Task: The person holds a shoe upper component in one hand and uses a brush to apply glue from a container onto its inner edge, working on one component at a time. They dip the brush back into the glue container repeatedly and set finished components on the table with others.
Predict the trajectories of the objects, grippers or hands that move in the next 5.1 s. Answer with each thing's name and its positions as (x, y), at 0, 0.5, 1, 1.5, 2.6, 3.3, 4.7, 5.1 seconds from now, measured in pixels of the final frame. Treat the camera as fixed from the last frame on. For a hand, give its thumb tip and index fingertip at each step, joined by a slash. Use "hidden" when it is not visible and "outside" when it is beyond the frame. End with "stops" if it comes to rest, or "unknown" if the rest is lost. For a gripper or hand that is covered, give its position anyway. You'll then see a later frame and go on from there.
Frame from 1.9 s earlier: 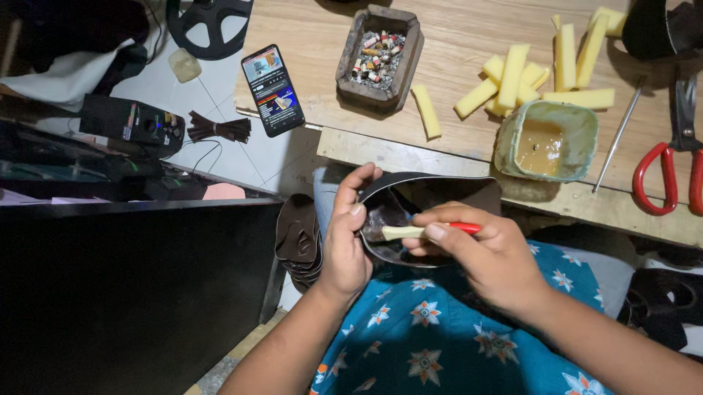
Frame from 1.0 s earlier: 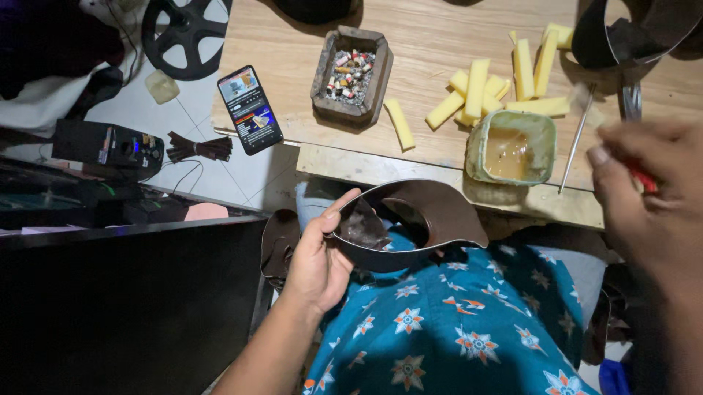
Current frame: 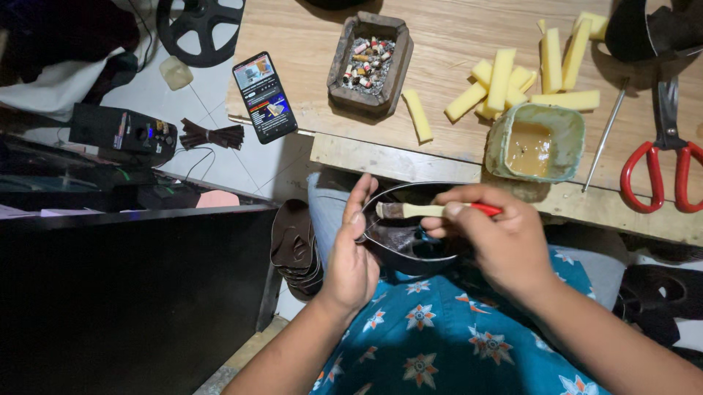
red-tipped glue brush: (431, 211) (406, 228) (428, 218) (415, 225) (390, 211) (381, 258) (394, 245) (386, 261)
black shoe upper with brown lining: (415, 228) (417, 229) (408, 230) (398, 234) (390, 231) (410, 236) (394, 228) (397, 227)
left hand: (357, 214)/(372, 175) (375, 232)/(380, 187) (359, 209)/(382, 185) (349, 204)/(370, 183) (351, 208)/(380, 185) (344, 202)/(383, 186) (337, 200)/(380, 182) (359, 205)/(396, 185)
right hand: (452, 208)/(440, 201) (420, 235)/(407, 230) (438, 235)/(434, 212) (432, 245)/(430, 224) (412, 244)/(406, 219) (407, 276)/(397, 259) (424, 268)/(419, 255) (413, 283)/(409, 273)

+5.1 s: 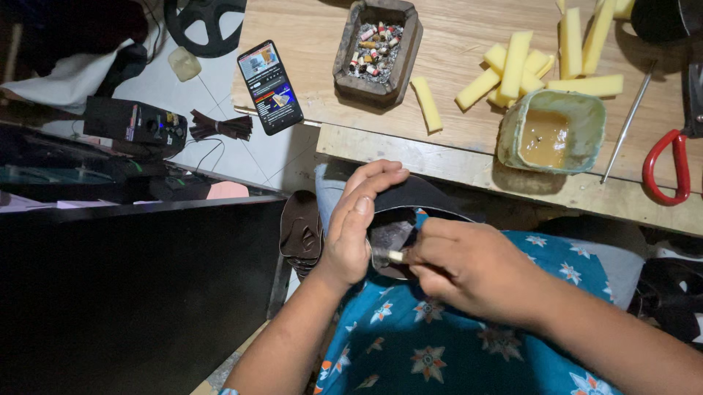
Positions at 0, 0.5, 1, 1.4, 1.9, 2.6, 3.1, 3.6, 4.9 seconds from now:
red-tipped glue brush: (393, 256) (511, 181) (630, 133) (605, 135) (588, 144) (603, 135) (617, 136) (595, 132) (489, 161)
black shoe upper with brown lining: (404, 222) (413, 214) (455, 81) outside outside stops
black shoe upper with brown lining: hidden outside outside outside outside outside outside (462, 101) (408, 195)
left hand: (365, 199)/(403, 178) (345, 172)/(374, 159) (345, 95)/(390, 87) outside (413, 111)/(415, 117) (432, 94)/(424, 89) outside (434, 163)/(433, 132) (456, 191)/(459, 191)
right hand: (421, 279)/(416, 268) (539, 207)/(538, 175) (631, 145)/(637, 136) (606, 148)/(628, 131) (586, 158)/(605, 142) (600, 153)/(623, 136) (611, 146)/(640, 129) (561, 152)/(551, 138) (470, 177)/(471, 192)

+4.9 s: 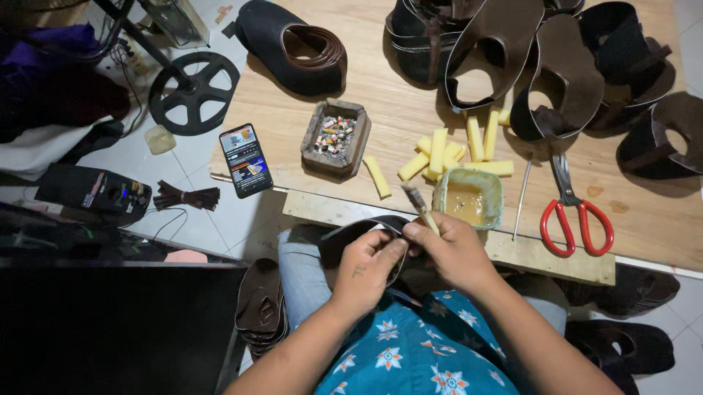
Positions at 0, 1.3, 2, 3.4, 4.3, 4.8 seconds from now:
red-tipped glue brush: (426, 217) (399, 250) (372, 282) (508, 233) (370, 246) (375, 246)
black shoe upper with brown lining: (362, 247) (348, 265) (350, 261) (387, 263) (384, 251) (380, 250)
left hand: (401, 242)/(405, 244) (330, 250)/(330, 223) (314, 250)/(329, 229) (331, 231)/(345, 213) (352, 239)/(359, 221) (346, 231)/(355, 219)
right hand: (412, 231)/(415, 244) (385, 267)/(374, 260) (372, 297)/(348, 279) (520, 236)/(516, 225) (389, 287)/(381, 267) (399, 292)/(391, 268)

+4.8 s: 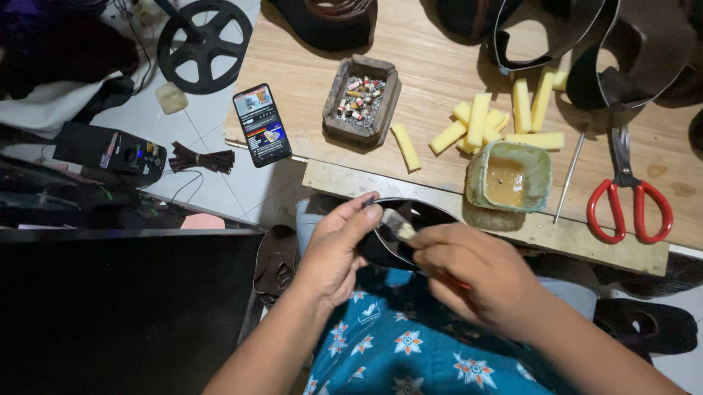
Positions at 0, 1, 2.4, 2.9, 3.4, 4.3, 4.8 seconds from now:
red-tipped glue brush: (406, 232) (575, 172) (442, 272) (475, 283) (483, 282) (465, 258) (539, 227)
black shoe upper with brown lining: (406, 230) (416, 242) (418, 236) (416, 234) (415, 229) (420, 251) (420, 244)
left hand: (372, 210)/(381, 197) (360, 233)/(376, 192) (385, 260)/(397, 199) (384, 259)/(391, 193) (387, 256)/(388, 188) (364, 220)/(380, 196) (345, 217)/(365, 200)
right hand: (430, 281)/(425, 257) (558, 182)/(570, 175) (449, 295)/(445, 276) (478, 294)/(476, 276) (488, 296)/(485, 280) (483, 295)/(487, 271) (539, 239)/(540, 221)

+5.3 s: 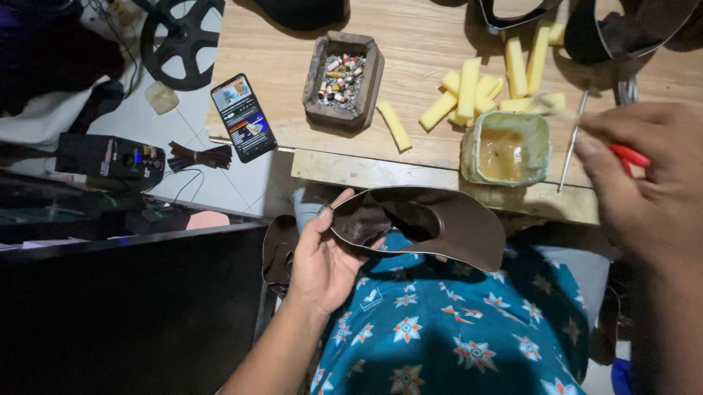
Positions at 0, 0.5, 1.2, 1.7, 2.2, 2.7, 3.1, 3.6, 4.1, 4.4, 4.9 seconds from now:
red-tipped glue brush: (582, 126) (409, 218) (405, 219) (422, 197) (513, 151) (538, 159) (397, 222) (409, 222) (398, 224) (394, 228) (381, 248)
black shoe upper with brown lining: (415, 226) (410, 228) (407, 226) (405, 239) (422, 227) (424, 221) (398, 226) (398, 223) (411, 220) (413, 221) (402, 236)
left hand: (325, 212)/(353, 192) (351, 218)/(369, 187) (337, 218)/(354, 186) (340, 223)/(365, 204) (340, 218)/(365, 202) (342, 214)/(360, 194) (361, 223)/(372, 193) (342, 216)/(358, 195) (353, 215)/(373, 191) (353, 216)/(373, 187) (349, 225)/(378, 191)
right hand: (577, 153)/(577, 149) (428, 220)/(421, 209) (422, 219)/(416, 212) (449, 211)/(441, 198) (528, 153)/(529, 141) (545, 198)/(533, 178) (411, 233)/(414, 241) (427, 235)/(424, 237) (410, 244)/(410, 228) (405, 251)/(406, 230) (404, 272)/(396, 251)

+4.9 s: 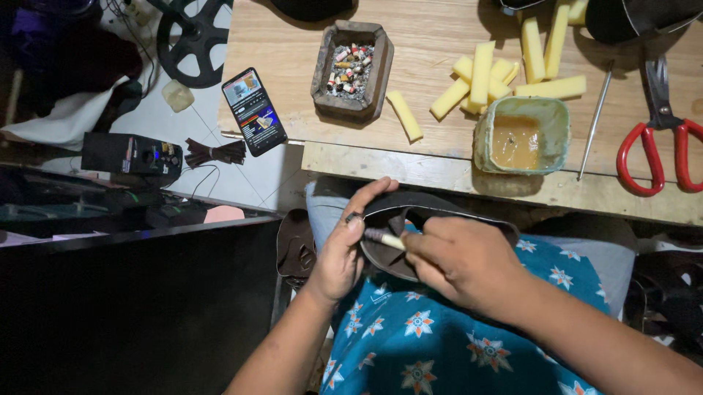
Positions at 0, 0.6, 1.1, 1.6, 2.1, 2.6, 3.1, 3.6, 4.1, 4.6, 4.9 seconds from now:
red-tipped glue brush: (391, 240) (563, 187) (600, 116) (409, 230) (419, 252) (413, 240) (412, 235) (412, 239) (421, 251) (418, 255) (412, 244)
black shoe upper with brown lining: (412, 228) (415, 234) (414, 238) (404, 230) (402, 238) (405, 231) (405, 220) (406, 228) (398, 232) (403, 236) (419, 243)
left hand: (357, 218)/(387, 183) (334, 208)/(357, 181) (317, 201)/(352, 178) (339, 195)/(379, 180) (351, 211)/(387, 197) (366, 219)/(386, 193) (371, 217)/(384, 187) (375, 226)/(389, 197) (345, 206)/(373, 187) (344, 205)/(376, 187) (353, 203)/(380, 182)
right hand: (414, 265)/(406, 244) (566, 202)/(590, 179) (608, 145)/(617, 130) (430, 256)/(420, 230) (437, 260)/(429, 245) (420, 261)/(421, 243) (418, 252)/(423, 236) (418, 257)/(416, 234) (453, 249)/(435, 241) (444, 264)/(430, 249) (436, 262)/(428, 242)

